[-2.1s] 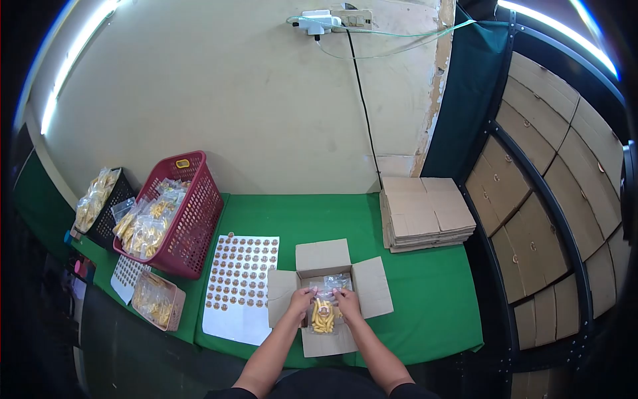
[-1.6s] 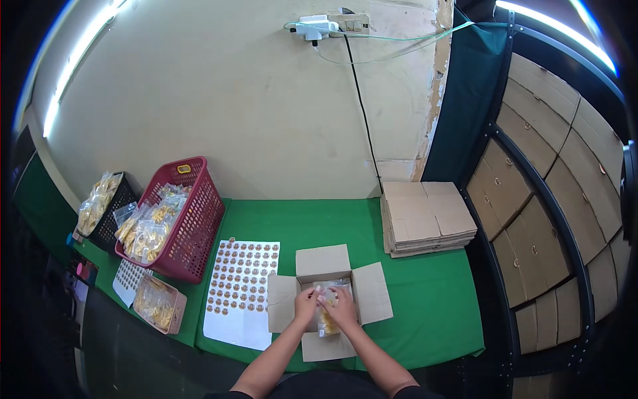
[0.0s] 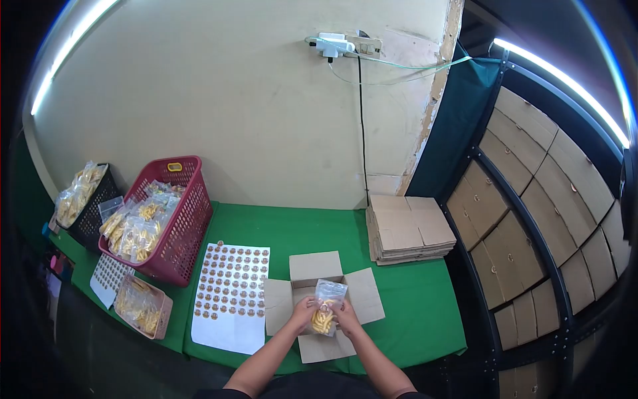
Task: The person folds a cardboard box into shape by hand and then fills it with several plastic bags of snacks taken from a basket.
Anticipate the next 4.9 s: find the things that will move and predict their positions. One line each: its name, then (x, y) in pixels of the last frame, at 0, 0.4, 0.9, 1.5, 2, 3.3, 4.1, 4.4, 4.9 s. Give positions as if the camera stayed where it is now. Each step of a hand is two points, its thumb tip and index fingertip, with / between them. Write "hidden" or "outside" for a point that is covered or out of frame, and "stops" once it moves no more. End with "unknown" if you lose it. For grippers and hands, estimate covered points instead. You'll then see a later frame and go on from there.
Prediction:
clear bags of yellow snacks: hidden hidden hidden hidden hidden (113, 236) (109, 225) (110, 224) (256, 282)
left hand: (317, 300)/(314, 296) (320, 312)/(315, 311) (305, 302)/(295, 301) (318, 306)/(304, 298) (320, 320)/(308, 305) (131, 241)/(132, 235) (106, 225)/(108, 226) (104, 222)/(104, 219) (251, 285)/(253, 279)
right hand: (328, 306)/(329, 300) (321, 316)/(327, 308) (323, 313)/(329, 295) (329, 316)/(330, 298) (329, 316)/(331, 298) (185, 239)/(186, 233) (113, 227)/(117, 218) (117, 226)/(121, 214) (256, 287)/(264, 281)

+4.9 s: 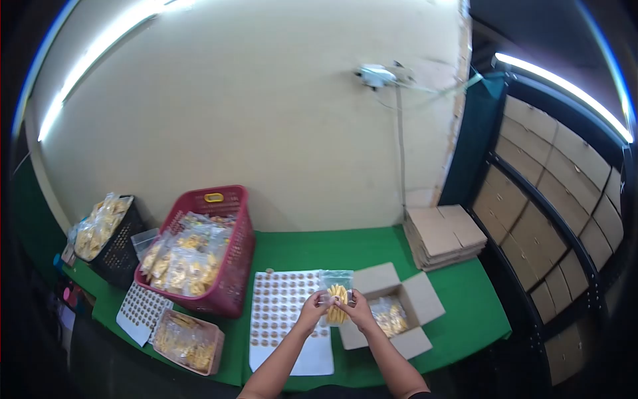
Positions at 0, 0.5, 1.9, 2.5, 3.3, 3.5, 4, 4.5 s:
clear bags of yellow snacks: (337, 297) (391, 320) (401, 316) (393, 321) (395, 316) (391, 318) (384, 326) (382, 321)
left hand: (332, 301)/(330, 296) (389, 312)/(383, 311) (390, 297)/(383, 296) (385, 303)/(388, 305) (391, 310)/(391, 310) (385, 313)/(385, 313) (381, 319)/(379, 319) (371, 321)/(359, 318)
right hand: (337, 302)/(342, 295) (395, 310)/(394, 308) (402, 301)/(401, 299) (401, 302)/(396, 304) (397, 312)/(394, 307) (394, 317)/(391, 314) (386, 323)/(386, 320) (391, 318)/(389, 307)

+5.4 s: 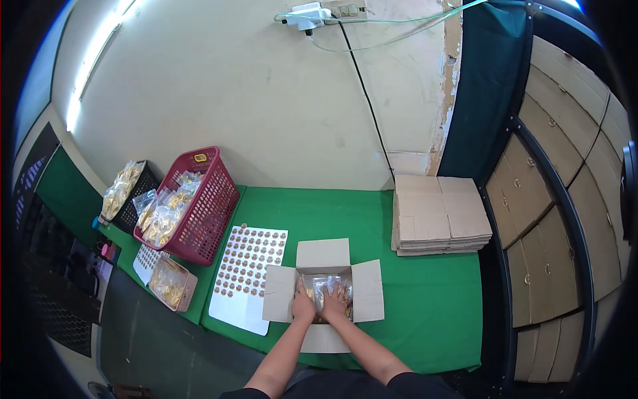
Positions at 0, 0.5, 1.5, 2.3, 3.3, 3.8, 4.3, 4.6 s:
clear bags of yellow snacks: (322, 296) (324, 298) (328, 295) (329, 302) (337, 304) stops
clear bags of yellow snacks: hidden hidden hidden hidden (133, 224) (141, 216) (135, 210) (157, 220)
left hand: (310, 299)/(298, 281) (313, 305)/(299, 287) (326, 312)/(320, 301) (303, 308)/(303, 294) (126, 226)/(129, 223) (138, 210)/(142, 206) (134, 214)/(138, 206) (156, 224)/(160, 216)
right hand: (315, 312)/(326, 286) (326, 310)/(333, 288) (329, 307)/(334, 290) (321, 300)/(321, 291) (156, 220)/(156, 216) (135, 212)/(140, 208) (135, 221)/(140, 207) (155, 231)/(168, 217)

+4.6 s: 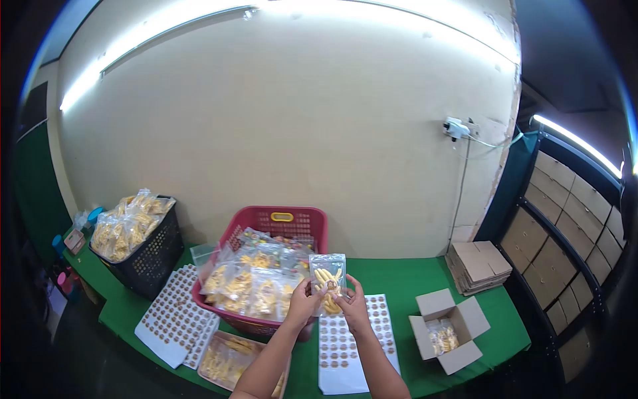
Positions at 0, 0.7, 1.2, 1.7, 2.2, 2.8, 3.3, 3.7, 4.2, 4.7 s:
clear bags of yellow snacks: (328, 284) (436, 335) (451, 334) (454, 334) (458, 331) (464, 330) (460, 333) (458, 325) (454, 334) (447, 336)
left hand: (325, 289)/(321, 279) (438, 319)/(435, 319) (446, 318)/(445, 321) (451, 320)/(448, 322) (447, 320)/(449, 323) (462, 316)/(457, 317) (456, 320)/(455, 319) (459, 312)/(455, 312) (456, 327)/(452, 327) (450, 331)/(447, 332)
right hand: (333, 298)/(347, 278) (443, 327)/(443, 326) (458, 318)/(457, 318) (457, 320)/(455, 319) (463, 317)/(465, 310) (465, 315)/(463, 316) (464, 316)/(461, 320) (460, 327)/(462, 316) (457, 333)/(454, 328) (450, 335)/(450, 326)

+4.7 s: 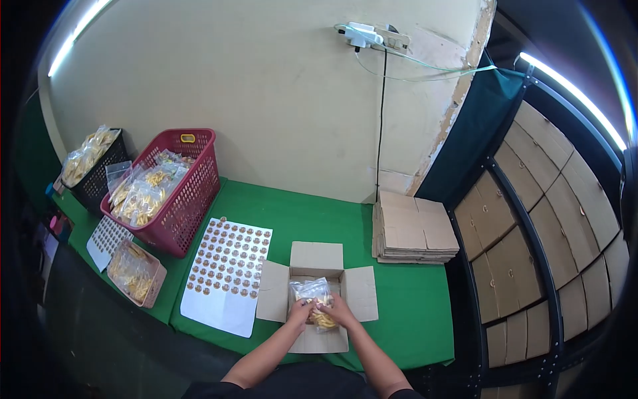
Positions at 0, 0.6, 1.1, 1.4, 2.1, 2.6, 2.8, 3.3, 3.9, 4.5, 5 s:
clear bags of yellow snacks: hidden hidden hidden hidden hidden hidden hidden (96, 193) (104, 187) (93, 179) (172, 248)
left hand: (315, 300)/(314, 300) (300, 286)/(304, 294) (304, 288)/(304, 292) (303, 292)/(303, 294) (313, 302)/(309, 296) (299, 293)/(297, 280) (246, 279)/(249, 264) (124, 226)/(128, 217) (109, 191)/(113, 190) (100, 188)/(99, 183) (180, 257)/(184, 254)
right hand: (320, 305)/(328, 294) (316, 299)/(316, 288) (322, 311)/(321, 300) (322, 320)/(322, 316) (357, 293)/(355, 289) (326, 285)/(325, 281) (278, 273)/(279, 268) (159, 216)/(160, 211) (105, 187)/(112, 188) (100, 186)/(102, 184) (180, 258)/(193, 251)

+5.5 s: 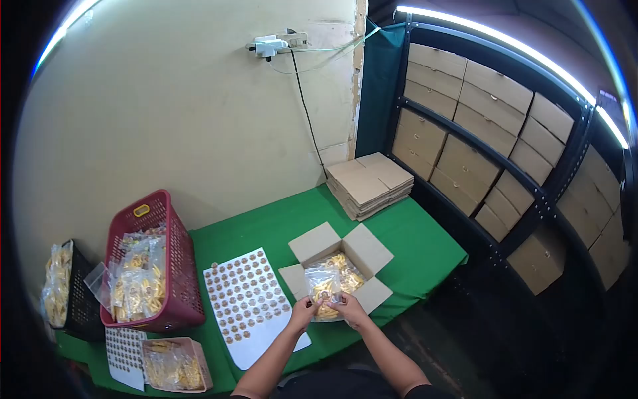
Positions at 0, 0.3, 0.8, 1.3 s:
clear bags of yellow snacks: (324, 294) (343, 281) (357, 269) (357, 271)
left hand: (320, 302)/(321, 301) (338, 282)/(336, 279) (341, 263)/(338, 265) (331, 268)/(335, 271)
right hand: (326, 306)/(329, 299) (345, 289)/(346, 282) (346, 261)/(344, 261) (349, 256)/(347, 259)

